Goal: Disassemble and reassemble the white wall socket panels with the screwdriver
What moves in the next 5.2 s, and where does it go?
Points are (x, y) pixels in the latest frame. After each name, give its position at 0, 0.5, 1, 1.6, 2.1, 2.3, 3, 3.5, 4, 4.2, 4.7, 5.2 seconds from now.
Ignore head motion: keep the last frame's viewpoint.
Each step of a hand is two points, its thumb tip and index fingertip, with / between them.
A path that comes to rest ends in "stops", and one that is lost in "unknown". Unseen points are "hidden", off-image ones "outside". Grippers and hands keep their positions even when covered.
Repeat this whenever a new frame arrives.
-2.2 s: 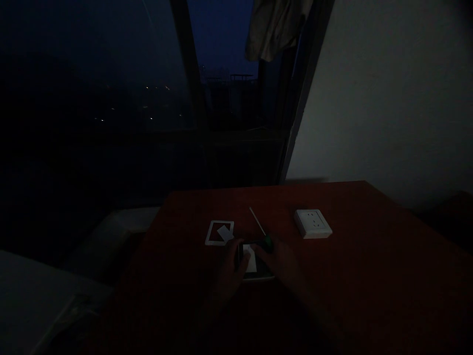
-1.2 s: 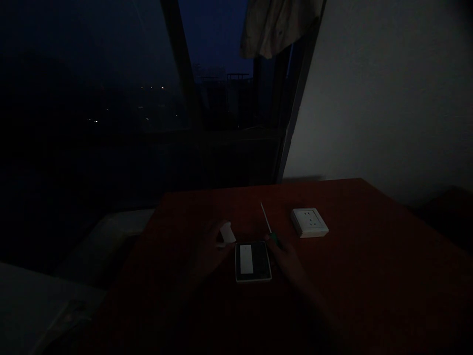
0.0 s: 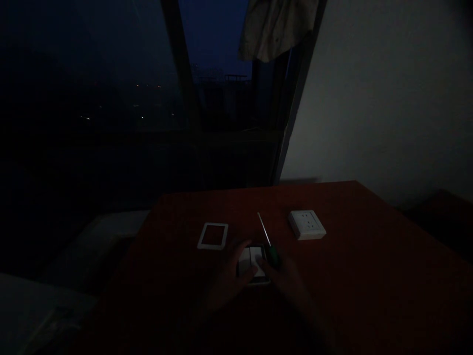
white square cover frame: (213, 236) (213, 236) (213, 236) (213, 236) (213, 236) (215, 235) (219, 236) (251, 260) stops
left hand: (252, 268)/(252, 242) (254, 266)/(254, 244) (254, 261)/(253, 243) (254, 261)/(253, 241) (234, 244)/(231, 226) (219, 250)/(220, 223) (223, 249)/(224, 221) (252, 283)/(255, 241) (257, 286)/(259, 245) (257, 287)/(259, 245) (256, 289)/(258, 245) (259, 283)/(259, 244)
right hand: (260, 258)/(262, 247) (259, 255)/(262, 249) (259, 248)/(263, 247) (259, 249)/(262, 250) (265, 245)/(263, 250) stops

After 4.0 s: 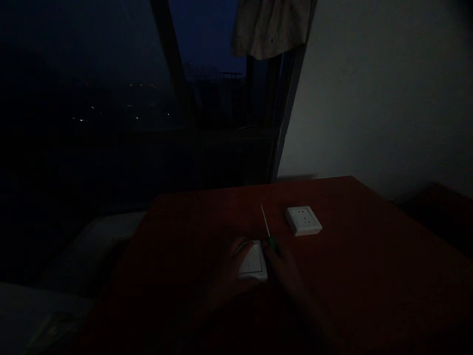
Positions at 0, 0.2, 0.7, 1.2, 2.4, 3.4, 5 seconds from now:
green-handled screwdriver: (270, 238) (270, 237) (270, 237) (270, 238) (313, 264) (301, 239) (302, 239)
white switch panel base: (250, 261) (250, 261) (250, 261) (251, 258) (281, 222) stops
white square cover frame: (250, 259) (250, 259) (250, 259) (251, 256) (281, 219) stops
white rocker button: (255, 259) (255, 259) (255, 259) (256, 256) (284, 218) stops
left hand: (255, 283)/(257, 242) (255, 284)/(256, 242) (254, 286)/(255, 242) (257, 280)/(256, 241) (289, 236)/(284, 210) (245, 240)/(247, 226) (238, 247)/(244, 236)
right hand: (265, 243)/(262, 247) (265, 243)/(263, 247) (265, 243)/(263, 249) (264, 243)/(263, 247) (323, 274)/(313, 262) (309, 243)/(302, 235) (244, 242)/(243, 250)

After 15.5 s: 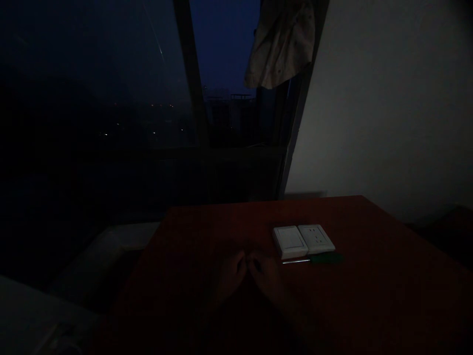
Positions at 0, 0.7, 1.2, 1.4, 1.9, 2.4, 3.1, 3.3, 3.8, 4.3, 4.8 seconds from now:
green-handled screwdriver: (313, 259) (313, 259) (315, 265) (316, 268) (332, 250) (330, 232) (296, 249) (291, 251) (281, 252) (286, 307) (280, 328)
white switch panel base: (290, 242) (290, 242) (290, 242) (290, 242) (290, 242) (291, 241) (254, 259) (250, 262) (240, 264) stops
white square cover frame: (290, 239) (290, 239) (290, 239) (290, 239) (290, 239) (291, 239) (254, 257) (250, 260) (240, 262) stops
white rocker button: (294, 238) (294, 238) (294, 238) (294, 238) (294, 238) (296, 238) (259, 255) (254, 259) (245, 261) stops
white five-hole socket panel: (316, 239) (316, 239) (316, 239) (316, 239) (316, 239) (316, 240) (280, 256) (276, 257) (267, 259) stops
left hand: (244, 260)/(246, 266) (246, 260)/(246, 269) (247, 262)/(247, 270) (246, 264)/(245, 271) (254, 261)/(254, 263) (293, 259)/(283, 225) (251, 278)/(247, 242) (249, 281)/(241, 244) (238, 279)/(232, 247) (239, 285)/(237, 249) (244, 281)/(245, 249)
right hand: (250, 260)/(245, 268) (270, 269)/(262, 267) (333, 279)/(316, 260) (331, 276)/(317, 263) (344, 267)/(336, 253) (324, 235)/(324, 241) (295, 255)/(291, 254) (291, 258)/(288, 253) (283, 260)/(279, 253) (293, 326)/(289, 303) outside/(281, 322)

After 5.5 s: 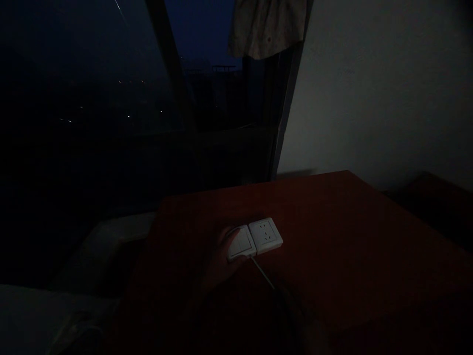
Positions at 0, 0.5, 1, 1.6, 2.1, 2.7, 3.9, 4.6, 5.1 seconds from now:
green-handled screwdriver: (276, 290) (272, 286) (268, 285) (264, 277) (273, 274) (271, 277) (277, 244) (282, 255) (285, 260)
white switch panel base: (240, 244) (239, 242) (238, 241) (239, 245) (239, 246) (239, 246) (241, 259) stops
white square cover frame: (240, 242) (239, 240) (238, 239) (238, 243) (207, 237) (200, 231) stops
white rocker button: (245, 240) (243, 239) (243, 238) (242, 241) (242, 240) (242, 240) (245, 255) stops
left hand: (243, 257)/(241, 230) (242, 256)/(240, 228) (242, 254)/(239, 226) (242, 257)/(239, 230) (213, 246)/(207, 225) (221, 242)/(223, 227) (247, 269)/(244, 241) stops
right hand: (282, 312)/(275, 287) (279, 298)/(273, 284) (275, 288)/(268, 288) (268, 284)/(263, 275) (277, 286)/(272, 274) (275, 287)/(270, 275) (288, 245)/(285, 255) unknown

